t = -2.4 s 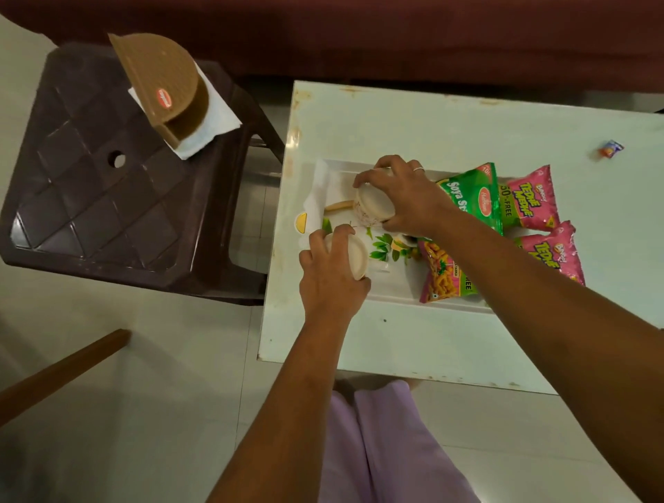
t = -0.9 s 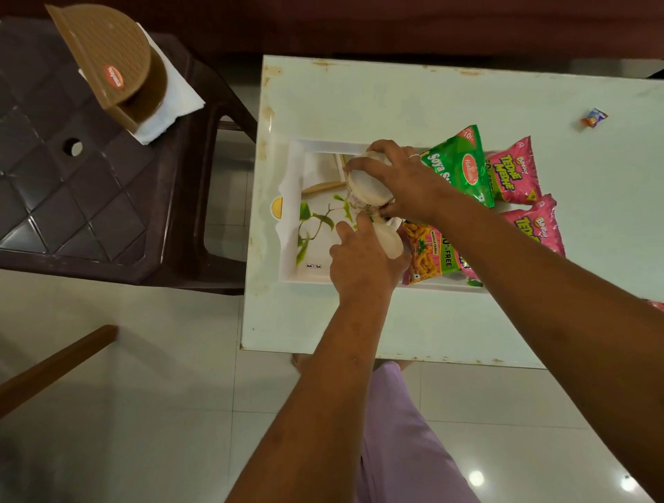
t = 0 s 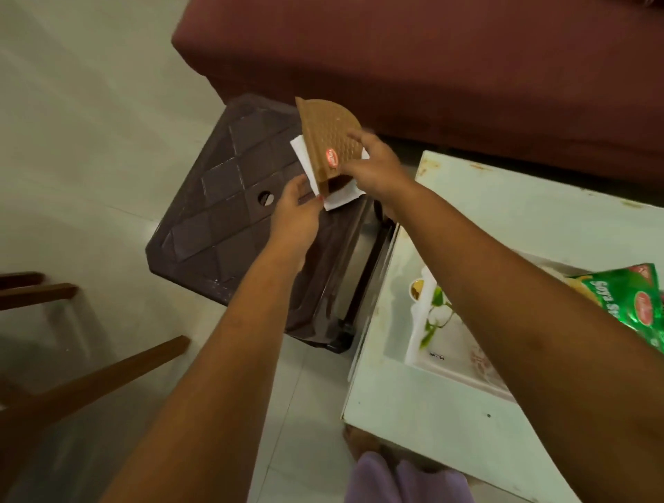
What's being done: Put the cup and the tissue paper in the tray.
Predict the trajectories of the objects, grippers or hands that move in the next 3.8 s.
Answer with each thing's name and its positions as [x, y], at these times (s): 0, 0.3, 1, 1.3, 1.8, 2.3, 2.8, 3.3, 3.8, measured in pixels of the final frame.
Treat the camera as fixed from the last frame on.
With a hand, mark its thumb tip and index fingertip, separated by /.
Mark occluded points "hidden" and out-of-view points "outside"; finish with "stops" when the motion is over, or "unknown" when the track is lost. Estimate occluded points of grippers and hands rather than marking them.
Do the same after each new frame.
brown napkin holder: [330, 142] [345, 136] [479, 297] [472, 309] [463, 321] [454, 334] stops
white tissue paper: [334, 185] [334, 185] [334, 185] [334, 185] [334, 185] [334, 158] [380, 194] [441, 233] [463, 259]
left hand: [324, 192]/[316, 173] [334, 173]/[335, 167] [464, 292]/[477, 310] [469, 304]/[478, 322] [408, 251]/[414, 242] [340, 185]/[318, 174] [376, 219]/[367, 196] [437, 221]/[426, 211] [454, 241]/[449, 235]
right hand: [337, 166]/[345, 132] [361, 147]/[361, 136] [461, 320]/[459, 310] [455, 342]/[453, 327] [445, 263]/[443, 252] [356, 186]/[362, 166] [400, 213]/[403, 195] [456, 213]/[446, 205] [492, 252]/[473, 241]

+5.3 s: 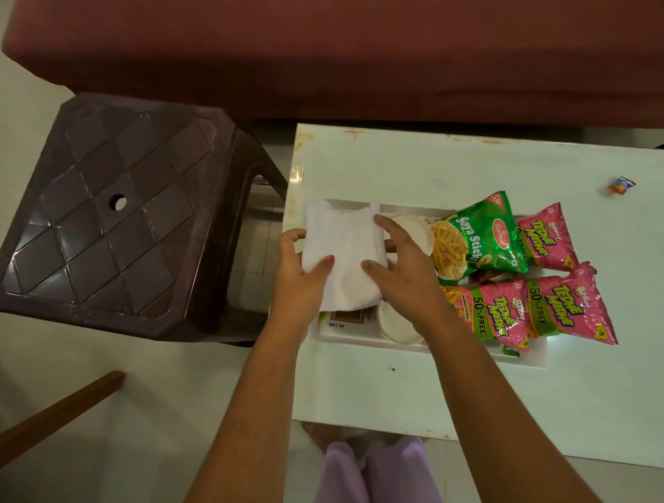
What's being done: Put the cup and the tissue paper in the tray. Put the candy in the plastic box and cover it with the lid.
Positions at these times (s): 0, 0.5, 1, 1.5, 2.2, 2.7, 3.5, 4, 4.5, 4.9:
white floral mug: [413, 234] [413, 234] [413, 234] [413, 234] [413, 234] [413, 234] [410, 244] [556, 240] [614, 247] [619, 249]
white floral mug: [398, 322] [398, 322] [398, 322] [398, 322] [398, 322] [398, 322] [409, 314] [560, 315] [625, 320] [625, 321]
brown napkin holder: hidden hidden [356, 256] [356, 255] [360, 272] [360, 272] [360, 274] [493, 273] [548, 283] [551, 281]
white tissue paper: [343, 255] [343, 248] [351, 246] [353, 246] [353, 272] [353, 272] [357, 274] [496, 274] [555, 282] [559, 281]
white serving tray: [425, 282] [425, 282] [425, 282] [425, 282] [425, 282] [416, 278] [423, 280] [543, 291] [592, 292] [598, 290]
left hand: [332, 249]/[308, 229] [350, 272]/[339, 239] [341, 270]/[339, 253] [342, 271]/[337, 252] [324, 263]/[318, 257] [342, 254]/[325, 265] [346, 243]/[322, 255] [499, 244]/[451, 253] [561, 250]/[504, 264] [570, 270]/[516, 274]
right hand: [365, 260]/[376, 215] [352, 280]/[357, 243] [351, 284]/[351, 258] [349, 282]/[352, 262] [437, 265]/[441, 237] [555, 335]/[560, 324] [563, 315]/[552, 308] outside outside outside

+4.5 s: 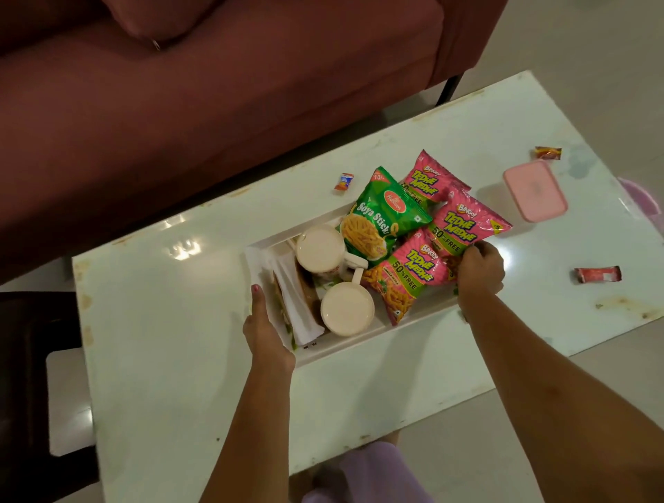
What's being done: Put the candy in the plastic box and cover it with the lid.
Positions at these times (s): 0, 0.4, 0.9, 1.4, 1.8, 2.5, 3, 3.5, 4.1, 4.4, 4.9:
clear plastic box: [529, 197] [529, 197] [529, 197] [529, 197] [522, 190] [524, 217] [533, 218] [524, 223] [531, 217] [535, 213] [535, 213]
pink plastic lid: [535, 190] [535, 190] [535, 190] [535, 190] [532, 182] [566, 199] [584, 183] [616, 191] [627, 193] stops
red wrapped candy: [480, 310] [480, 310] [480, 310] [480, 310] [480, 310] [480, 310] [480, 310] [480, 310] [480, 310] [475, 312] [467, 314]
red wrapped candy: [599, 275] [599, 275] [599, 275] [599, 275] [599, 275] [599, 275] [599, 275] [599, 275] [580, 265] [571, 260] [557, 253]
left hand: [260, 284]/[266, 299] [269, 299]/[265, 309] [395, 353]/[369, 346] [510, 296]/[512, 278] [526, 251]/[504, 232] [527, 198]/[508, 209] [508, 210]/[521, 211] [501, 216]/[507, 220] [518, 249]/[513, 245] [511, 296]/[509, 286] [497, 334]/[491, 304]
right hand: [474, 248]/[467, 245] [474, 252]/[474, 243] [545, 287]/[545, 262] [540, 219]/[555, 188] [510, 209]/[536, 157] [537, 188]/[533, 185] [558, 172]/[555, 178] [550, 188]/[558, 180] [547, 206]/[556, 187] [596, 252]/[589, 230] [577, 252]/[573, 233]

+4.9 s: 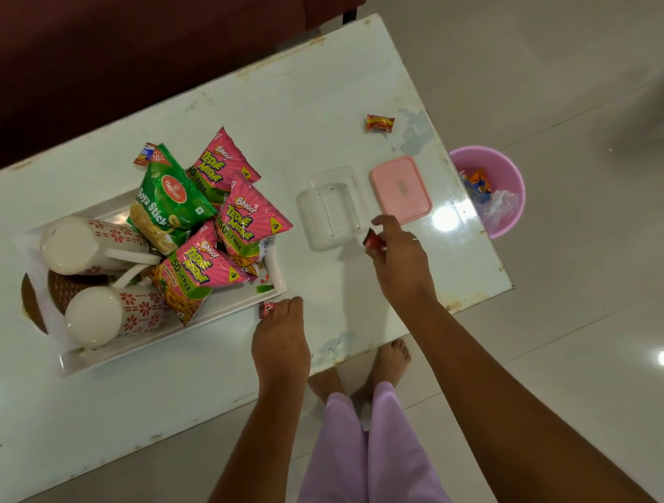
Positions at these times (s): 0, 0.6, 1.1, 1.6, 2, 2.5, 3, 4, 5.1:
red wrapped candy: [272, 309] [288, 316] [331, 193] [345, 200] stops
red wrapped candy: [375, 241] [333, 198] [336, 219] stops
orange wrapped candy: [380, 123] [380, 123] [380, 123] [380, 123] [362, 145] [336, 148] [336, 167] hidden hidden
blue and orange wrapped candy: [145, 155] [145, 155] [145, 155] [145, 155] [145, 155] [145, 155] [145, 155] [144, 156] [327, 209]
left hand: [293, 331]/[294, 298] [286, 330]/[280, 312] [325, 206]/[325, 201] [338, 186]/[338, 175] [333, 165]/[326, 158] [325, 175]/[319, 166] [303, 174]/[298, 161] [67, 183]/[53, 163] [291, 220]/[290, 195]
right hand: [373, 245]/[374, 223] [342, 197]/[340, 190] [338, 195]/[328, 205] [366, 158]/[359, 154] [381, 144]/[373, 134] [343, 155]/[325, 138] [343, 168]/[331, 164] [158, 152]/[126, 155] [324, 210]/[319, 203]

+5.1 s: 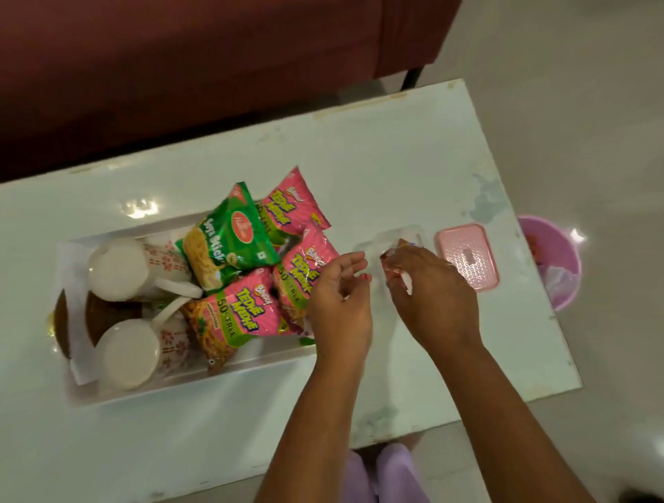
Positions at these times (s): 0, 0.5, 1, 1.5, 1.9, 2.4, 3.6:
clear plastic box: [400, 254] [405, 262] [402, 261] [396, 264] [397, 264] [396, 263] [369, 270]
pink plastic lid: [467, 257] [469, 254] [477, 249] [410, 263] [411, 265] [411, 265] [379, 270]
blue and orange wrapped candy: [398, 272] [422, 280] [422, 280] hidden hidden hidden hidden
left hand: [363, 281]/[368, 256] [420, 286]/[395, 240] [410, 276]/[372, 252] [397, 267]/[379, 250] [390, 281]/[377, 263] [391, 283]/[375, 267] [357, 288]/[356, 282]
right hand: [396, 274]/[389, 264] [442, 277]/[467, 256] [440, 263]/[477, 239] [392, 283]/[421, 240] [436, 269]/[436, 240] [433, 269]/[431, 253] [397, 232]/[390, 233]

